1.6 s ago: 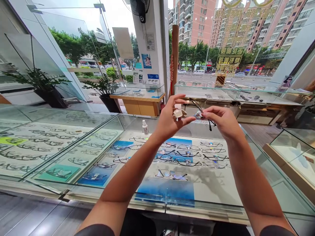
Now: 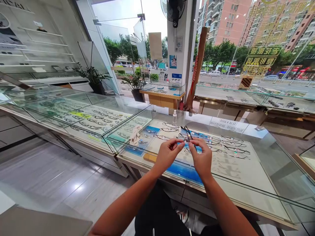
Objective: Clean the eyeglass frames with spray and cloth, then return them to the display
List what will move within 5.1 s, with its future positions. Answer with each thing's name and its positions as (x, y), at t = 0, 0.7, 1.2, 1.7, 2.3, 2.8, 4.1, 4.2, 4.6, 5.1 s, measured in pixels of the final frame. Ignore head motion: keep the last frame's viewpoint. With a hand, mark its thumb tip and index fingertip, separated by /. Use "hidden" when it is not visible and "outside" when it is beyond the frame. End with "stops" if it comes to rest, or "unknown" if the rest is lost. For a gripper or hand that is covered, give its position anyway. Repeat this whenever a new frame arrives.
black-framed eyeglasses: (187, 136) (191, 137) (171, 124) (171, 128) (171, 129) (172, 124) stops
thin metal-framed eyeglasses: (171, 125) (171, 125) hidden hidden hidden hidden (169, 123) (170, 123) (179, 120) (203, 118)
left hand: (185, 143)/(184, 145) (191, 142)/(188, 144) (167, 125)/(167, 125) (163, 129)/(163, 130) (161, 131)/(162, 132) (163, 132)/(164, 133) (164, 123)/(164, 124) (165, 122)/(165, 122) (175, 120)/(173, 121) (203, 119)/(200, 119)
right hand: (191, 143)/(189, 143) (190, 151)/(189, 143) (223, 151)/(223, 150) (222, 153)/(223, 152) (222, 153)/(222, 152) (222, 154)/(222, 152) (222, 154)/(222, 153) (222, 154)/(222, 153) (220, 152)/(220, 150) (213, 130)/(211, 132)

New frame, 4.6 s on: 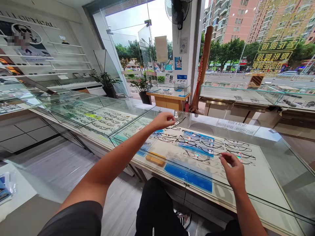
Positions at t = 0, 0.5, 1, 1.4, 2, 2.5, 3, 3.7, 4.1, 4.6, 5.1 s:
thin metal-framed eyeglasses: (178, 122) (201, 120) (220, 106) (224, 98) (223, 98) (221, 102) (218, 100) (212, 98) (222, 101) (221, 103) (224, 106)
left hand: (174, 122)/(173, 123) (201, 122)/(199, 122) (218, 109)/(215, 110) (221, 101)/(218, 102) (219, 103)/(216, 105) (225, 105)/(219, 107) (219, 100)/(214, 102) (213, 95)/(209, 98) (224, 104)/(219, 106) (217, 109)/(218, 109) (149, 120)/(150, 121)
right hand: (220, 156)/(221, 155) (212, 133)/(210, 135) (219, 111)/(219, 114) (237, 105)/(238, 108) (260, 96)/(257, 94) (225, 105)/(222, 103) (229, 105)/(226, 104) (228, 107)/(228, 110) (218, 110)/(216, 107) (217, 110)/(214, 111) (221, 111)/(218, 113)

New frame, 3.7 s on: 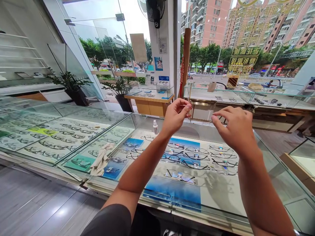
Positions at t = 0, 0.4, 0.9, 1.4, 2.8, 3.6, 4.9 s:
thin metal-framed eyeglasses: (192, 109) (204, 113) (202, 116) (207, 119) (212, 115) (200, 121) (211, 115)
small white spray bottle: (155, 127) (155, 127) (155, 127) (155, 127) (193, 107) (190, 115) (193, 115)
left hand: (193, 104)/(190, 107) (207, 116)/(202, 117) (199, 124)/(200, 122) (118, 137)/(119, 137) (197, 112)/(196, 111) (192, 104)/(189, 122) (194, 106)/(193, 121)
right hand: (212, 117)/(211, 119) (201, 122)/(198, 117) (199, 124)/(195, 124) (204, 125)/(200, 127) (208, 119)/(205, 124) (196, 124)/(193, 130) (210, 110)/(204, 113)

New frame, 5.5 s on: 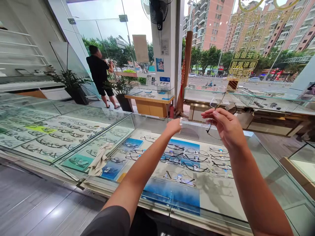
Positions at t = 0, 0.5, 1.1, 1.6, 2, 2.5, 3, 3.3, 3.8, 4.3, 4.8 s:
thin metal-framed eyeglasses: (213, 118) (214, 118) (220, 114) (217, 119) (216, 118) (216, 117) (212, 120) (211, 120) (209, 118) (205, 120) (204, 117)
beige cleaning cloth: (100, 159) (100, 159) (100, 159) (102, 154) (106, 150) (114, 143) (143, 152) (167, 143) (200, 119) stops
small white spray bottle: (180, 124) (177, 128) (177, 131) (177, 131) (177, 131) (177, 131) (177, 131) (177, 131) (177, 131) hidden hidden
left hand: (181, 128)/(181, 124) (178, 134)/(177, 127) (161, 113)/(160, 111) (110, 156)/(103, 154) unknown
right hand: (212, 112)/(208, 115) (212, 113)/(207, 115) (217, 112)/(213, 115) (214, 114)/(210, 118) (212, 115)/(208, 117) (212, 116)/(207, 119) (209, 118)/(203, 121) (206, 121)/(200, 125) (205, 120)/(199, 124) (201, 121)/(196, 125) (201, 120)/(196, 124)

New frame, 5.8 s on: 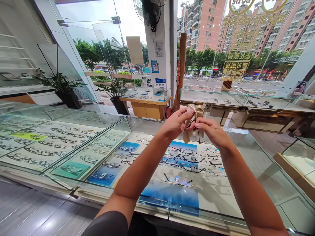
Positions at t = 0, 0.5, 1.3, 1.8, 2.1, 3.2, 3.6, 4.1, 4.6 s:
thin metal-framed eyeglasses: (196, 121) (197, 122) (197, 120) (198, 118) (199, 118) (196, 118) (199, 116) (201, 116) (197, 116)
beige cleaning cloth: (192, 121) (194, 118) (192, 118) (193, 116) (196, 117) (192, 116) (195, 116) stops
left hand: (196, 110)/(193, 115) (198, 111)/(195, 116) (195, 109)/(194, 113) (199, 116)/(196, 111) (192, 108)/(195, 114) (195, 109)/(195, 112) (197, 116)/(197, 112) (197, 114)/(196, 113) (188, 103)/(193, 110)
right hand: (193, 124)/(190, 130) (193, 125)/(190, 131) (194, 124)/(190, 129) (197, 122)/(193, 127) (199, 123)/(195, 128) (194, 124)/(191, 130) (199, 121)/(196, 126) (200, 120)/(197, 126) (198, 119)/(193, 124)

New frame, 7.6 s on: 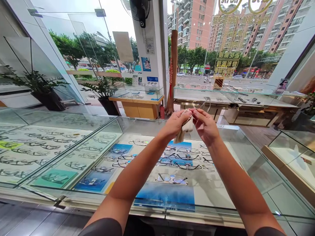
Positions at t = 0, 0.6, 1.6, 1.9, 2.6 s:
thin metal-framed eyeglasses: (196, 113) (205, 110) (196, 115) (197, 116) (192, 104)
left hand: (194, 112)/(198, 114) (191, 119)/(188, 123) (195, 122)/(189, 92) (195, 125)/(193, 99) (187, 109)/(172, 92)
right hand: (195, 112)/(195, 111) (206, 106)/(206, 108) (199, 118)/(200, 122) (201, 121)/(202, 125) (205, 116)/(213, 96)

